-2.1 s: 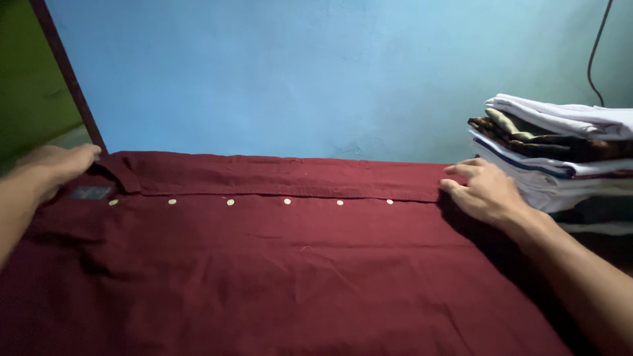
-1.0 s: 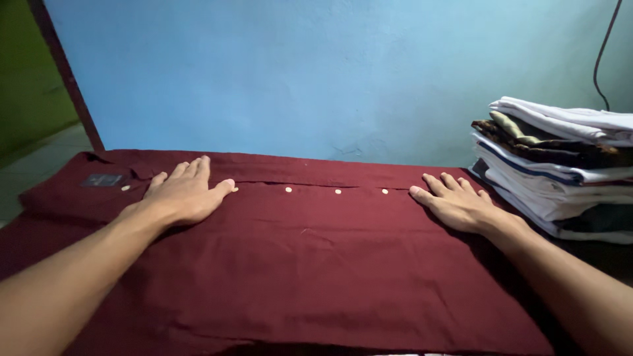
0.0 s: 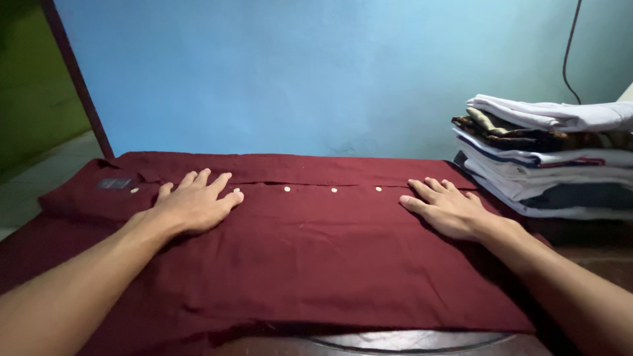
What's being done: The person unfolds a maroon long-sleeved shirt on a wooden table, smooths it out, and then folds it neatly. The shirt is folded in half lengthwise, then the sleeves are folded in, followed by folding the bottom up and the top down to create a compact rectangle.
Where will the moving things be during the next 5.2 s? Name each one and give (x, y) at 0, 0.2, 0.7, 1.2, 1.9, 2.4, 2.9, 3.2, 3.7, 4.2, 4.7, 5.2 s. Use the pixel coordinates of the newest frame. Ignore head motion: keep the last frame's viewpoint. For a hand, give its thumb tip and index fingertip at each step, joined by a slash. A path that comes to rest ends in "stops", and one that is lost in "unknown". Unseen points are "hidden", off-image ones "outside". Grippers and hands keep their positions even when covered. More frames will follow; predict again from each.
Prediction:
maroon button-up shirt: (277, 237) (275, 239) (277, 215) (273, 238) (276, 221) (285, 190) (285, 197) (279, 207) (267, 190) (262, 192) (250, 189) (286, 196)
left hand: (238, 196)/(225, 173) (236, 199)/(222, 176) (314, 313)/(298, 297) (307, 348)/(284, 313) (70, 229)/(148, 218) (159, 140)/(189, 120) (207, 174)/(219, 159) (305, 177)/(311, 153) (334, 206)/(328, 179) (338, 206)/(331, 179) (321, 195)/(323, 178) (268, 205)/(263, 184)
right hand: (405, 202)/(415, 181) (407, 206)/(415, 183) (388, 285)/(385, 273) (428, 323)/(406, 305) (502, 226)/(458, 228) (471, 160)/(441, 142) (450, 186)/(451, 173) (359, 184)/(370, 163) (429, 194)/(443, 178) (355, 203)/(361, 181) (404, 192)/(405, 175) (337, 193)/(345, 172)

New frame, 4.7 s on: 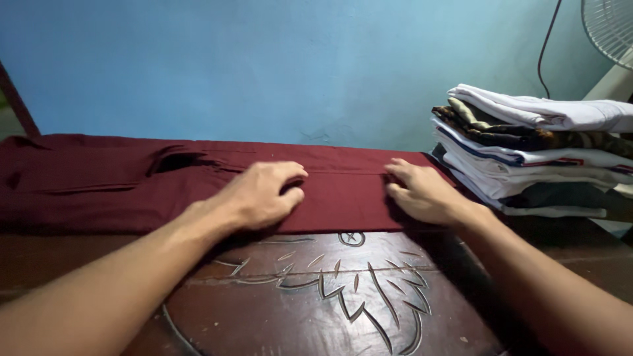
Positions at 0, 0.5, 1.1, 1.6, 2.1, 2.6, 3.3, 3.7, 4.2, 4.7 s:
maroon button-up shirt: (218, 184) (260, 192) (246, 191) (255, 192) (246, 210) (253, 234) (249, 227) (242, 228) (237, 240) (232, 248)
left hand: (300, 191)/(302, 171) (238, 202)/(233, 178) (119, 180)/(85, 206) (126, 175)/(109, 187) (109, 201)/(66, 201) (105, 164)/(46, 132) (147, 145)/(138, 145) (77, 136)/(89, 121) (69, 158)/(61, 171) (73, 188)/(77, 163)
right hand: (389, 187)/(390, 169) (317, 188)/(326, 164) unknown

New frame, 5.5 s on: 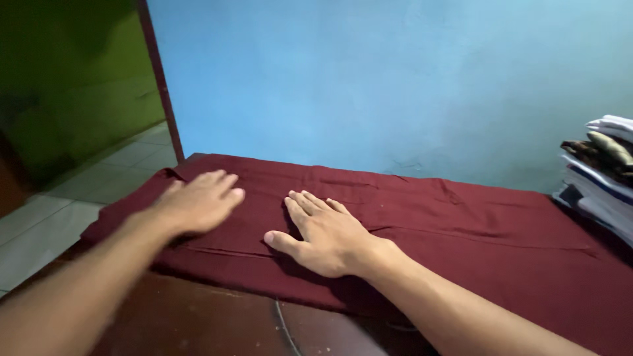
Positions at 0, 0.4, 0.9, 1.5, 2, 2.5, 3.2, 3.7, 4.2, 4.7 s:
maroon button-up shirt: (366, 227) (334, 247) (343, 244) (342, 270) (338, 279) (341, 265) (348, 264) (341, 297) (350, 301) (343, 279)
left hand: (239, 190)/(229, 174) (275, 184)/(267, 160) (296, 181)/(280, 163) (285, 204)/(269, 183) (291, 194)/(275, 172) (349, 177)/(349, 167) (347, 167)/(350, 157) (333, 215)/(339, 203) (399, 255)/(388, 239) (414, 242)/(393, 207)
right hand: (272, 236)/(294, 197) (321, 190)/(326, 173) (480, 219)/(499, 198) (494, 255)/(521, 232) (478, 220)/(502, 204) (474, 203)/(475, 191) (496, 196)/(499, 182) (626, 269)/(616, 258) (583, 307)/(584, 287) (480, 252)/(494, 226)

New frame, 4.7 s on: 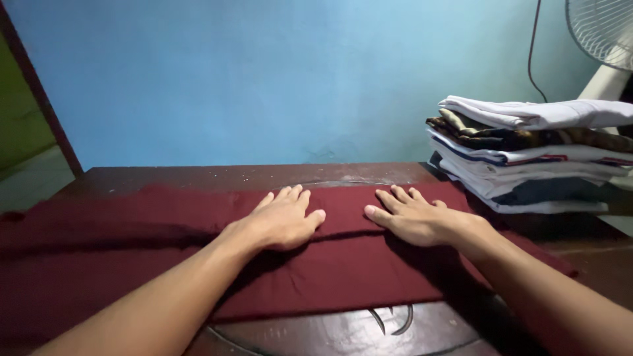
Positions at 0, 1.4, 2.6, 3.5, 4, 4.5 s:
maroon button-up shirt: (267, 262) (247, 231) (232, 240) (253, 255) (246, 258) (239, 258)
left hand: (321, 215)/(302, 190) (322, 198)/(296, 174) (78, 188)/(65, 178) (183, 215)/(189, 197) (84, 206)/(83, 191) (125, 200)/(125, 187)
right hand: (371, 211)/(382, 190) (404, 185)/(419, 170) (189, 194)/(206, 185) (187, 228)/(180, 196) (159, 222)/(195, 191) (165, 221)/(203, 191)

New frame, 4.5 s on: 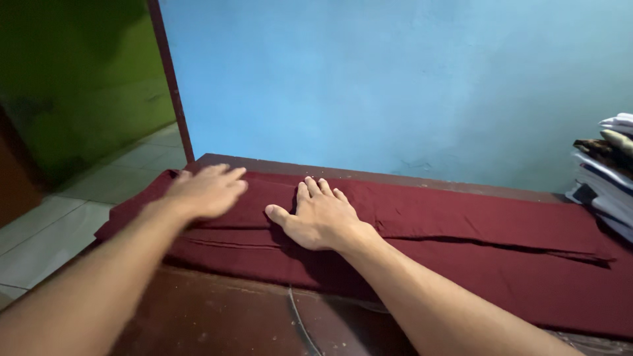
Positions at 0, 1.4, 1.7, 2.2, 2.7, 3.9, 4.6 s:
maroon button-up shirt: (331, 257) (345, 235) (343, 231) (341, 232) (342, 243) (357, 240) (329, 236)
left hand: (240, 180)/(240, 168) (334, 197)/(321, 173) (427, 201)/(405, 177) (433, 209)/(414, 182) (333, 155)/(340, 153) (384, 202)/(377, 191) (423, 208)/(402, 180)
right hand: (274, 207)/(307, 183) (546, 217)/(564, 209) (443, 194)/(449, 180) (570, 222)/(578, 209) (339, 190)/(338, 180) (397, 181)/(390, 177) (553, 216)/(611, 233)

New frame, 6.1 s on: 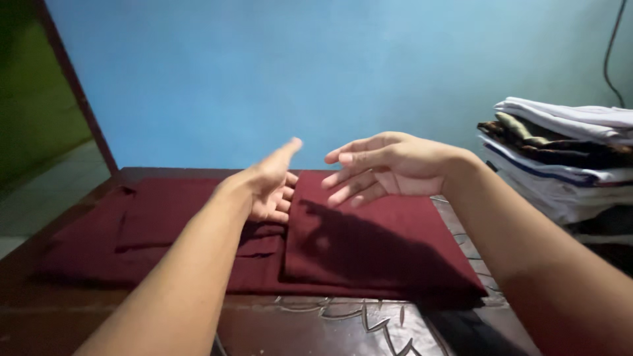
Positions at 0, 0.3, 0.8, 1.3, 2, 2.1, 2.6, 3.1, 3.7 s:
maroon button-up shirt: (272, 237) (252, 235) (240, 241) (249, 230) (255, 229) (257, 227) (257, 229) (254, 230) (255, 234)
left hand: (296, 142)/(306, 189) (300, 199)/(285, 188) (353, 171)/(347, 159) (328, 143)/(331, 147) (290, 150)/(312, 164) (288, 148)/(303, 163) (314, 149)/(329, 165) (290, 149)/(303, 165) (296, 151)/(313, 166)
right hand: (350, 153)/(330, 161) (347, 182)/(354, 166) (346, 209)/(352, 197) (404, 142)/(392, 143) (461, 155)/(421, 168) (462, 149)/(433, 161) (450, 157)/(398, 170) (462, 154)/(431, 169) (448, 158)/(398, 175)

